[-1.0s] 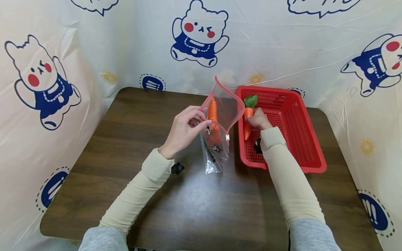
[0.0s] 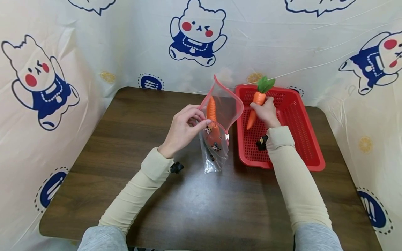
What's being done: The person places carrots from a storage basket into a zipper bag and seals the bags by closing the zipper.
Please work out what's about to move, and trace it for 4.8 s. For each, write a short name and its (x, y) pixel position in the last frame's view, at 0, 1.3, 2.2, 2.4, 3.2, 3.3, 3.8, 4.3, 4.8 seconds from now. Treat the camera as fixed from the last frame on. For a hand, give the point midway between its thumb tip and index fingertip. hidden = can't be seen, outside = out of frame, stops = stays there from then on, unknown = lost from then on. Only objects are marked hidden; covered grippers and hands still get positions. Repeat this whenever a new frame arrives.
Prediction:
orange toy carrot with green leaves: (257, 104) (260, 89) (268, 75) (269, 72) (259, 72) (256, 74) (239, 83) (230, 94) (226, 97)
right hand: (253, 101) (255, 86) (264, 73) (264, 70) (252, 71) (249, 71) (233, 81) (226, 90) (222, 95)

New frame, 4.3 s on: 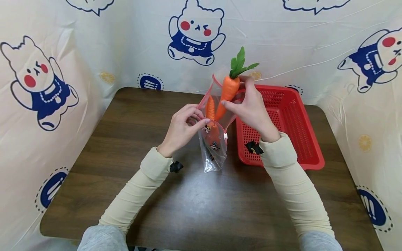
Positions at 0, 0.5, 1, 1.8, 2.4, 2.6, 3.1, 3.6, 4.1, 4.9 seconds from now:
clear zipper bag with red seal and cartoon print: (214, 130) (214, 131) (215, 130) (215, 129) (215, 127) (214, 127) (205, 122) (198, 113) (200, 113) (193, 114)
orange toy carrot with green leaves: (228, 93) (224, 96) (215, 120) (215, 120) (215, 120) (215, 120) (201, 120) (196, 120) (197, 120) (195, 127)
left hand: (200, 121) (200, 121) (201, 121) (200, 118) (199, 116) (199, 115) (192, 105) (162, 83) (148, 77) (144, 85)
right hand: (224, 89) (221, 94) (226, 94) (231, 108) (216, 139) (216, 136) (215, 113) (217, 98) (221, 97) (225, 93)

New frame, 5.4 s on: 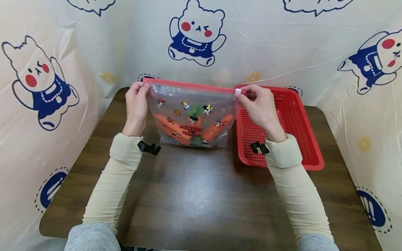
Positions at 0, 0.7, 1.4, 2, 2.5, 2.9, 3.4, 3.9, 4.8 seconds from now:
clear zipper bag with red seal and cartoon print: (193, 114) (193, 114) (195, 114) (185, 113) (182, 114) stops
left hand: (142, 85) (138, 82) (158, 80) (211, 90) (225, 90) (226, 92) (226, 93) (226, 93) (223, 91)

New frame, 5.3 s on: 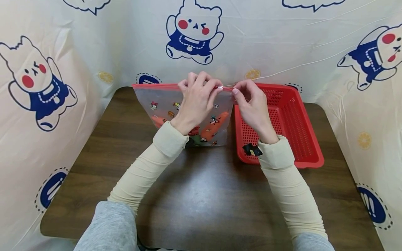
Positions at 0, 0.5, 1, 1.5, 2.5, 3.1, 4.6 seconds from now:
clear zipper bag with red seal and cartoon print: (178, 113) (182, 113) (187, 113) (190, 113) (194, 110) (194, 110) (197, 109)
left hand: (217, 88) (213, 87) (209, 86) (203, 85) (189, 81) (183, 80) (156, 77)
right hand: (227, 89) (229, 89) (232, 90) (233, 90) (235, 87) (236, 87) (239, 87)

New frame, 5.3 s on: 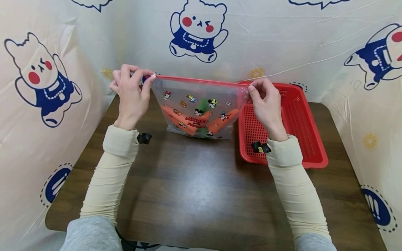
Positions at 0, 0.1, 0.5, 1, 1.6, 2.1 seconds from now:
clear zipper bag with red seal and cartoon print: (200, 107) (200, 107) (203, 107) (198, 107) (183, 111) (186, 122)
orange toy carrot with green leaves: (202, 119) (202, 119) (205, 118) (201, 119) (191, 121) (191, 130)
left hand: (149, 74) (149, 74) (155, 89) (152, 98) (136, 100) (142, 105)
right hand: (244, 86) (244, 86) (247, 86) (234, 97) (216, 106) (216, 111)

